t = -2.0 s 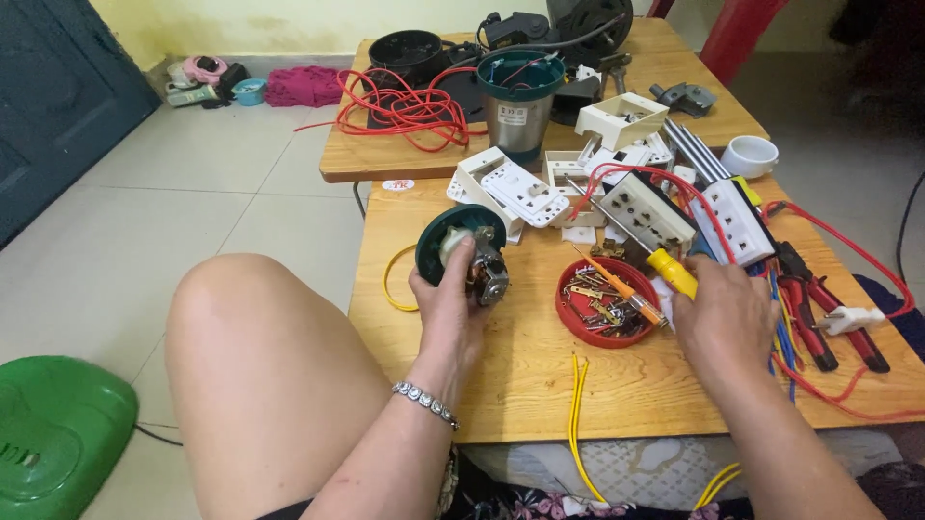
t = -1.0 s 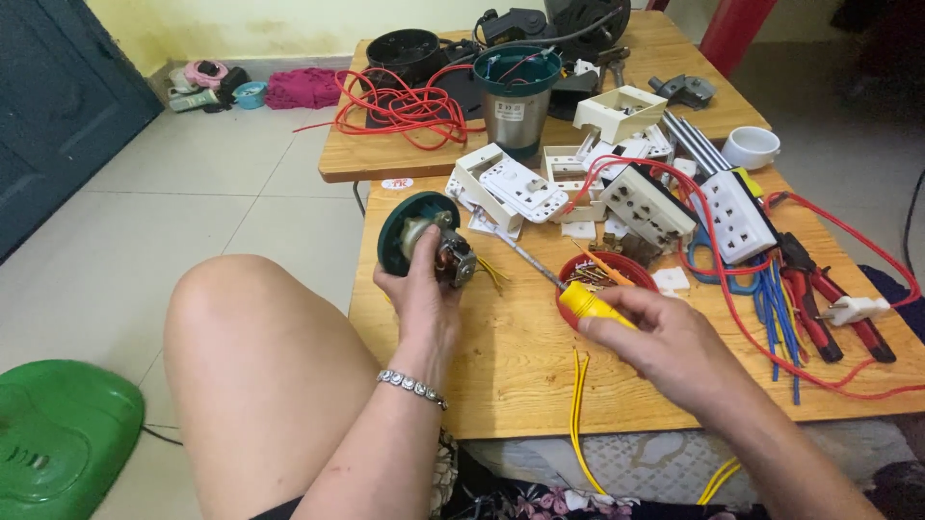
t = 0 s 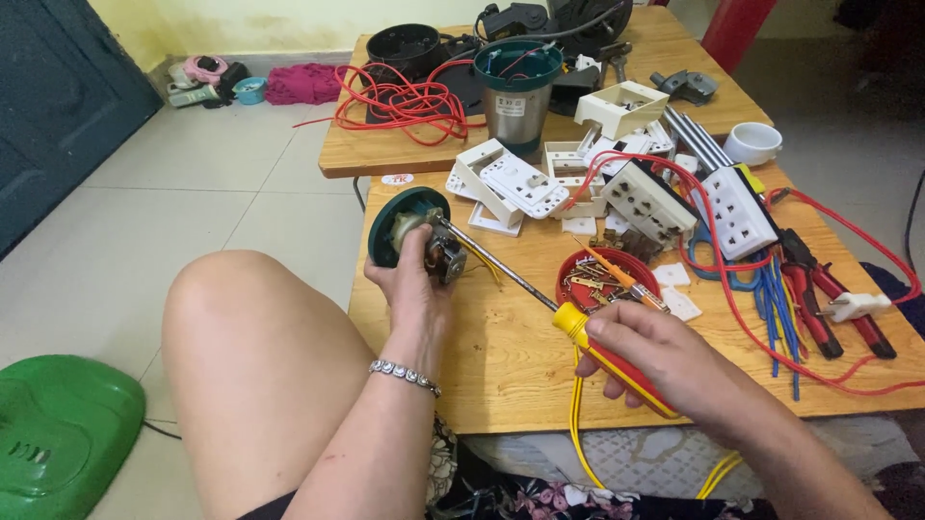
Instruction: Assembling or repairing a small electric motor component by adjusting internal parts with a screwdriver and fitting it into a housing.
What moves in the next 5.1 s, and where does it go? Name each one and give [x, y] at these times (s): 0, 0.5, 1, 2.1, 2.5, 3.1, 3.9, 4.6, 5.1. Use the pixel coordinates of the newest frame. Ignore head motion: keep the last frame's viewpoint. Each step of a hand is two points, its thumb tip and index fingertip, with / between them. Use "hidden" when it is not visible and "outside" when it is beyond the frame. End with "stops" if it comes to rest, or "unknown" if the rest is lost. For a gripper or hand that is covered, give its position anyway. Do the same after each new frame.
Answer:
large yellow and red screwdriver: [558, 312] [560, 308] [557, 310] [559, 306] [554, 312] [546, 328] [555, 330] [553, 325] [544, 328]
left hand: [423, 230]/[383, 241] [419, 230]/[379, 238] [418, 230]/[373, 237] [418, 227]/[378, 231] [351, 226]/[382, 238] [362, 223]/[394, 220] stops
right hand: [598, 326]/[588, 346] [595, 330]/[588, 344] [602, 319]/[583, 362] [588, 338]/[585, 333] [586, 351]/[588, 337] [570, 377]/[574, 353] [599, 331]/[564, 368] [576, 371]/[580, 357] [571, 364]/[564, 356]

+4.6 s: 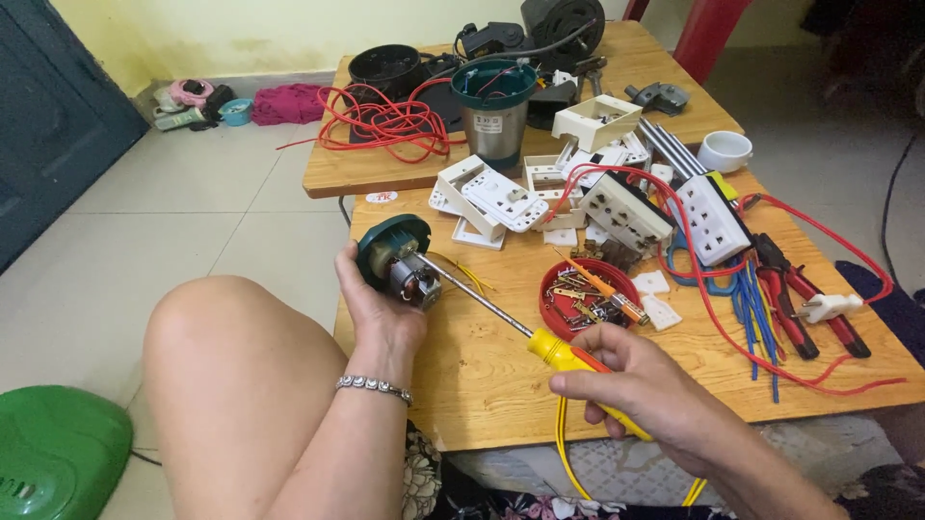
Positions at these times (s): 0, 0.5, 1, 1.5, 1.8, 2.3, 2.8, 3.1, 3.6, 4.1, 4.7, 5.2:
large yellow and red screwdriver: [533, 338] [524, 341] [526, 339] [524, 341] [523, 342] [516, 346] [513, 345] [515, 345] [518, 338] [517, 341] [518, 342] [510, 355]
right hand: [558, 382]/[562, 368] [552, 376]/[547, 368] [558, 354]/[550, 375] [561, 353]/[546, 378] [545, 384]/[544, 368] [541, 384]/[537, 371] [540, 384]/[537, 368] [558, 355]/[531, 384] [554, 355]/[537, 365] [542, 375]/[541, 359] [543, 377]/[539, 362] [532, 390]/[520, 375]

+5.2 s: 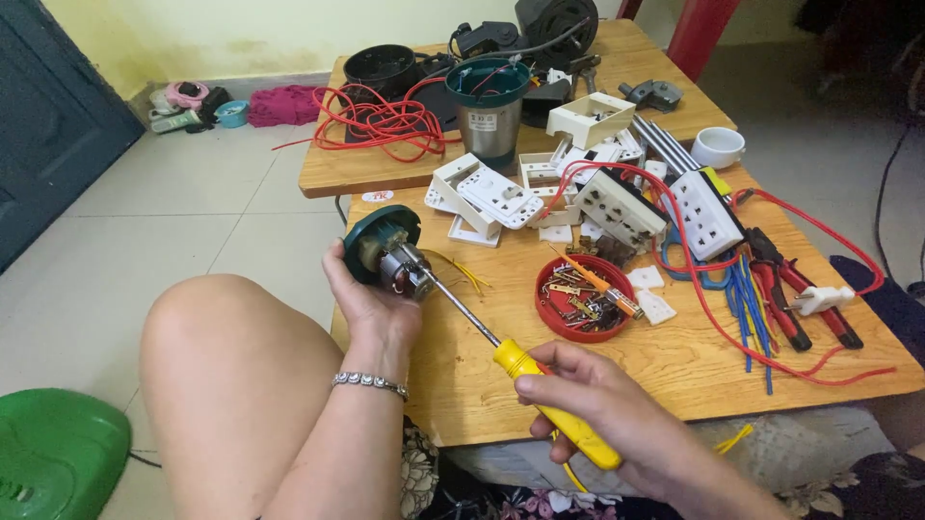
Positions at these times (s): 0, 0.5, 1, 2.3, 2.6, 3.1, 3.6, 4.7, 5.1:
small electric motor with teal round base: [389, 251] [394, 248] [392, 249] [405, 253] [421, 255] [426, 252] [437, 251] stops
large yellow and red screwdriver: [504, 350] [513, 348] [516, 341] [515, 354] [524, 368] [516, 372] [519, 383] stops
left hand: [334, 243]/[368, 235] [342, 237]/[376, 229] [339, 239]/[372, 232] [352, 231]/[391, 234] [369, 231]/[399, 233] [372, 234]/[412, 234] [383, 230]/[425, 229] stops
right hand: [525, 385]/[514, 370] [558, 357]/[514, 378] [538, 367]/[532, 353] [533, 383]/[531, 379] [549, 389]/[534, 404] [560, 375]/[514, 410] [529, 398]/[509, 430] [528, 385]/[513, 439] [541, 370]/[526, 427]

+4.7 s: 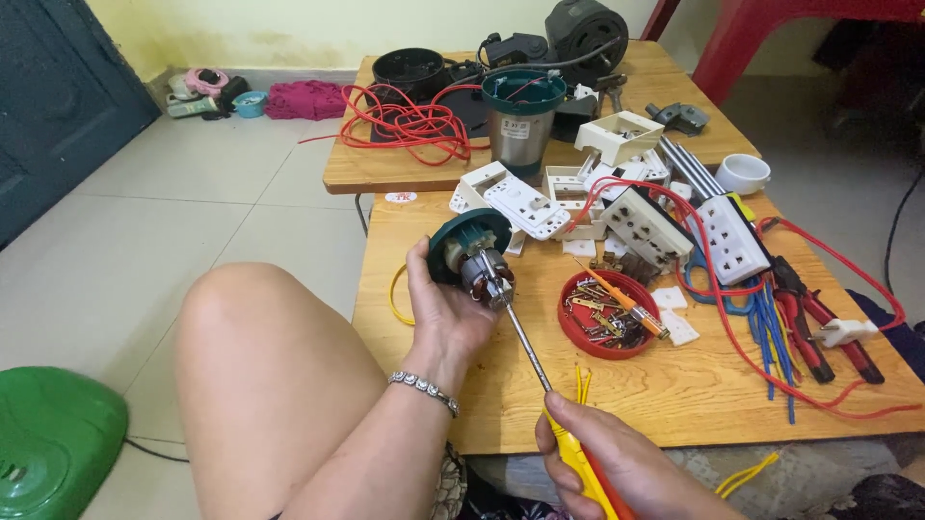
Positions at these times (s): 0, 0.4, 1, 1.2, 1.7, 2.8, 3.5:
small electric motor with teal round base: [474, 256] [471, 254] [465, 243] [471, 243] [481, 253] [480, 277] [496, 274]
large yellow and red screwdriver: [551, 393] [561, 394] [592, 363] [586, 357] [541, 325] stops
left hand: [423, 238]/[465, 237] [420, 238]/[462, 238] [420, 223]/[453, 222] [461, 232]/[469, 228] [458, 231]/[477, 240] [453, 237]/[476, 255] [457, 247]/[460, 248]
right hand: [558, 396]/[539, 449] [574, 381]/[558, 438] [594, 404]/[601, 371] [578, 388]/[603, 354] [578, 369]/[590, 332] [563, 377]/[558, 361] [564, 378]/[560, 364]

